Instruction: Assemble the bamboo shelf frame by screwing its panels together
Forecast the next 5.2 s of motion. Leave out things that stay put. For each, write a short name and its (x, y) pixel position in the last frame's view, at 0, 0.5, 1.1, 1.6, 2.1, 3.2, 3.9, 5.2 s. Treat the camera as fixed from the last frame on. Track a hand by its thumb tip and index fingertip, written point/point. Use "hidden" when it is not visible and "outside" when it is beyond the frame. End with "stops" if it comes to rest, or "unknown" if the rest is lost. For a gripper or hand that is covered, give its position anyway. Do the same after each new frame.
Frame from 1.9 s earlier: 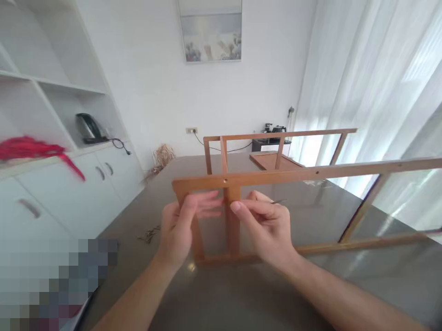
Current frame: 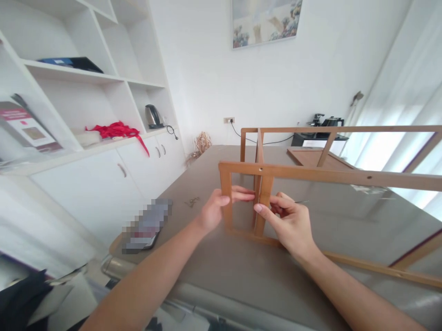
left hand: (230, 198)/(251, 198) (203, 193)/(204, 188) (198, 194)/(203, 193) (204, 200)/(203, 202) (224, 196)/(226, 192) (226, 200)/(229, 199) (225, 203)/(230, 198) (223, 191)/(226, 190)
right hand: (255, 207)/(258, 201) (283, 193)/(267, 195) (279, 196)/(265, 200) (276, 197)/(264, 203) (280, 201)/(267, 193) (273, 206)/(263, 201) (275, 206)/(272, 190) (272, 210)/(271, 206)

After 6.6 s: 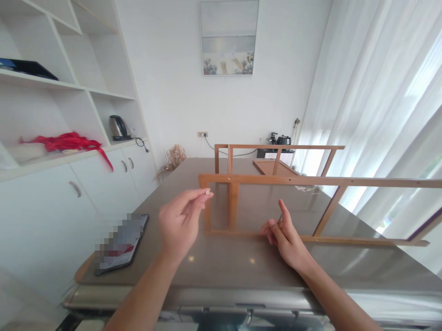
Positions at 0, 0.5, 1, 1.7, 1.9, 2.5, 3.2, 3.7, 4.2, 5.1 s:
small metal hex key: hidden hidden (273, 202) (258, 201) (258, 199) (261, 194) (257, 192) (253, 191) (250, 188) (247, 193)
small brass screw: (209, 191) (245, 208) (245, 181) (236, 181) (237, 178) (241, 173) (238, 173) (236, 172) (234, 172) hidden
left hand: (202, 196)/(205, 192) (239, 212)/(246, 210) (225, 182)/(227, 169) (228, 181)/(229, 172) (230, 177)/(231, 169) (232, 173)/(235, 164) (233, 173)/(232, 165) (231, 171)/(232, 166) (232, 172)/(232, 166) (229, 178)/(233, 173)
right hand: (271, 219)/(278, 202) (246, 214)/(247, 218) (251, 186)/(249, 184) (241, 184)/(240, 184) (241, 183)/(240, 182) (247, 177)/(244, 180) (242, 175)/(241, 178) (238, 175)/(239, 175) (237, 174)/(237, 175) (236, 179)/(235, 181)

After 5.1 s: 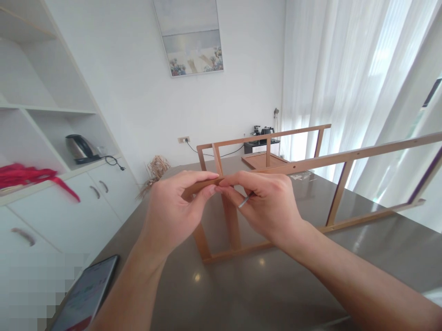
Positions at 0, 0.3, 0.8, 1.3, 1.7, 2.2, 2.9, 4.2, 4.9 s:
small metal hex key: (243, 203) (246, 206) (248, 210) (252, 209) hidden hidden (250, 204) (241, 193) (237, 204)
right hand: (225, 186)/(223, 190) (227, 188)/(220, 191) (229, 192)/(223, 188) (234, 194)/(228, 187) (275, 231)/(267, 235) (269, 233)/(265, 247) (251, 200)/(254, 219) (242, 202)/(236, 194) (242, 210)/(241, 217)

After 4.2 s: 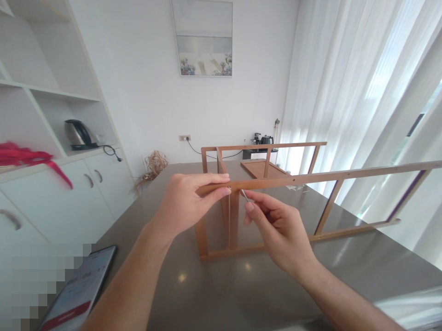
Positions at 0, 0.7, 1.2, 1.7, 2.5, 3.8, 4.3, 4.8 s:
small metal hex key: (246, 198) (242, 207) hidden hidden (240, 192) (232, 195) stops
right hand: (247, 206)/(241, 198) (247, 213)/(244, 218) (264, 221)/(254, 218) (252, 223)/(252, 229) (250, 200)/(249, 199) (242, 209)/(237, 210) (242, 213)/(235, 207) (243, 216)/(233, 213)

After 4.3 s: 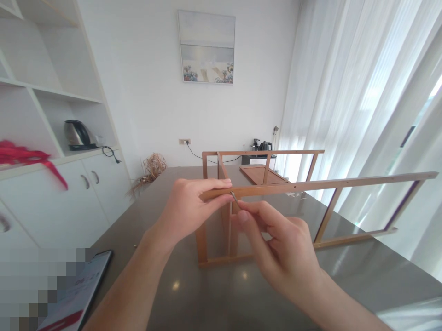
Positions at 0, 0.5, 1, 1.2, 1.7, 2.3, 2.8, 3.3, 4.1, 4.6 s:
small metal hex key: (237, 202) (236, 201) (236, 201) (237, 202) (236, 203) (235, 197) (240, 193) (239, 189) (236, 188) (234, 187)
small brass screw: (233, 194) (231, 194) (231, 193) (232, 194) (233, 194) (233, 190) (239, 186) (238, 182) (234, 181) (233, 181)
left hand: (232, 196)/(232, 186) (232, 195)/(233, 186) (230, 196)/(232, 186) (230, 197)/(232, 186) (231, 197)/(232, 185) (230, 193)/(230, 183) (230, 193)/(228, 180) (228, 188)/(226, 178) (226, 200)/(214, 190) (227, 205)/(219, 200)
right hand: (245, 219)/(238, 212) (246, 222)/(237, 219) (248, 226)/(236, 214) (244, 227)/(235, 216) (235, 225)/(236, 220) (229, 217)/(233, 218) (235, 211)/(237, 214) (234, 204)/(239, 206) stops

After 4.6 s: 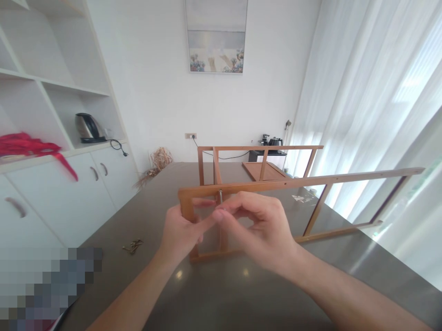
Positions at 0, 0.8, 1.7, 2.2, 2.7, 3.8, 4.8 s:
left hand: (219, 215)/(212, 206) (222, 214)/(211, 211) (224, 196)/(226, 179) (221, 190)/(230, 185) (217, 193)/(233, 179) (217, 191)/(231, 184) (216, 193)/(227, 185)
right hand: (221, 218)/(221, 222) (224, 220)/(219, 213) (224, 219)/(221, 215) (224, 217)/(223, 214) (223, 219)/(222, 216) (233, 215)/(227, 220) (231, 226)/(224, 215)

